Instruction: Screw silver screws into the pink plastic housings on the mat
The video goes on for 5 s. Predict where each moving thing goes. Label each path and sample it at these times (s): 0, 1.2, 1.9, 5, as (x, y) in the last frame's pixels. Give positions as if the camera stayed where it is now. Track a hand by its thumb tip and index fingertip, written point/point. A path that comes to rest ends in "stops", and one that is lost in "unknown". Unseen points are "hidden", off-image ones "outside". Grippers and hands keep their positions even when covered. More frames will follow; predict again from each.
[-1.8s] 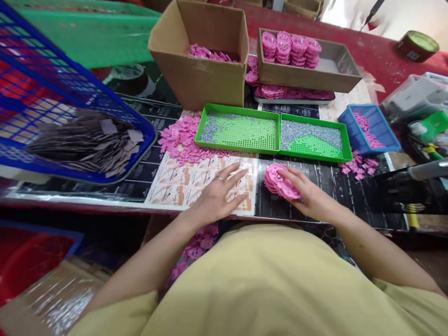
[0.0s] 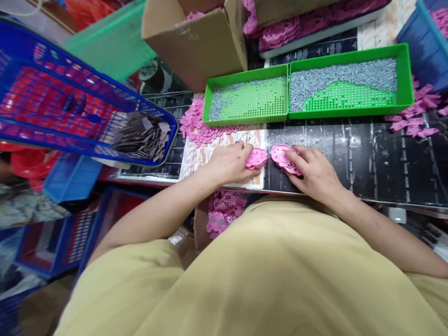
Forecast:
pink plastic housing: hidden (249, 157) (246, 167) (246, 167)
pink plastic housing: (256, 159) (267, 165) stops
pink plastic housing: (286, 159) (330, 153) (363, 148) (312, 178)
left hand: (258, 170)/(248, 151) (257, 160)/(241, 140) (234, 160)/(219, 144) (163, 126)/(166, 120)
right hand: (290, 171)/(284, 152) (318, 166)/(333, 149) (352, 162)/(367, 147) (272, 126)/(278, 116)

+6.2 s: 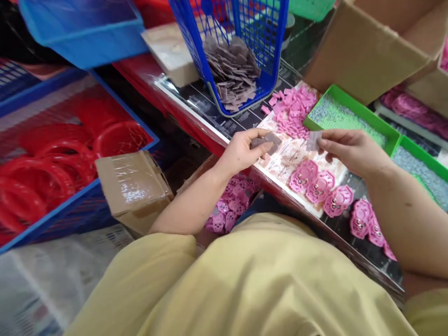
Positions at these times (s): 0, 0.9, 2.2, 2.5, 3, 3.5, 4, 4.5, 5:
small gray plate: (314, 141) (328, 185) (297, 185) (296, 184) (298, 187) hidden hidden hidden (303, 179)
small gray plate: hidden hidden hidden hidden hidden (295, 170) (322, 193) stops
small gray plate: (268, 143) (306, 185) (280, 172) (283, 172) (287, 169) (301, 176) (316, 184) (333, 192) (398, 214)
left hand: (277, 147)/(273, 142) (320, 185)/(315, 183) (281, 178)/(285, 168) (284, 176)/(289, 171) (288, 173)/(295, 168) (293, 174)/(297, 168) (339, 190)/(329, 186) (341, 199)/(341, 191) (400, 224)/(388, 207)
right hand: (313, 146)/(308, 143) (333, 194)/(330, 187) (298, 190)/(301, 184) (299, 189)/(299, 185) (303, 195)/(301, 192) (307, 187)/(302, 180) (361, 205)/(355, 196) (336, 217)/(340, 212) (398, 224)/(428, 213)

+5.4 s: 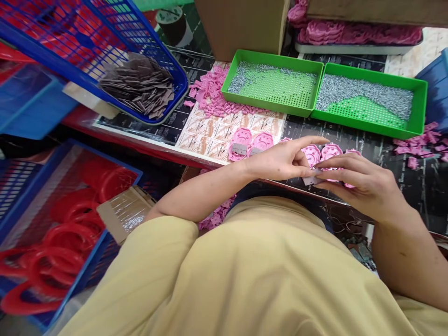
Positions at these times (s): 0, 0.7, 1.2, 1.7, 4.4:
small gray plate: hidden hidden hidden (288, 103) (356, 176)
left hand: (317, 177)/(335, 147) (136, 97)/(148, 98) (149, 89)/(149, 91) (294, 98)/(283, 101) (199, 69)/(204, 74)
right hand: (319, 185)/(317, 180) (325, 168)/(327, 163) (322, 166)/(322, 160) (323, 151)/(330, 138) (353, 161)/(352, 156)

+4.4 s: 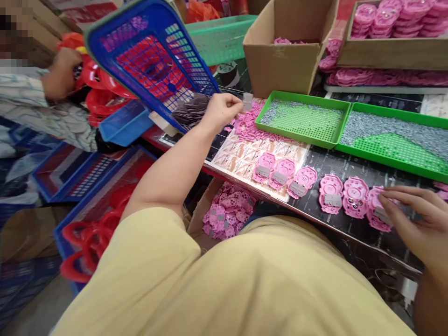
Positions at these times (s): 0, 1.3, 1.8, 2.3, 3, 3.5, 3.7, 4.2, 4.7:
pink plastic housing: (379, 208) (385, 204) (399, 187) (398, 185) (400, 186) (403, 185) stops
small gray plate: (383, 216) hidden (391, 194) (389, 195) (395, 197) stops
left hand: (241, 107)/(244, 109) (376, 224)/(381, 204) (389, 200)/(389, 188) (384, 200)/(379, 190) (386, 197)/(380, 192) (388, 196)/(383, 193) (389, 196)/(384, 193) stops

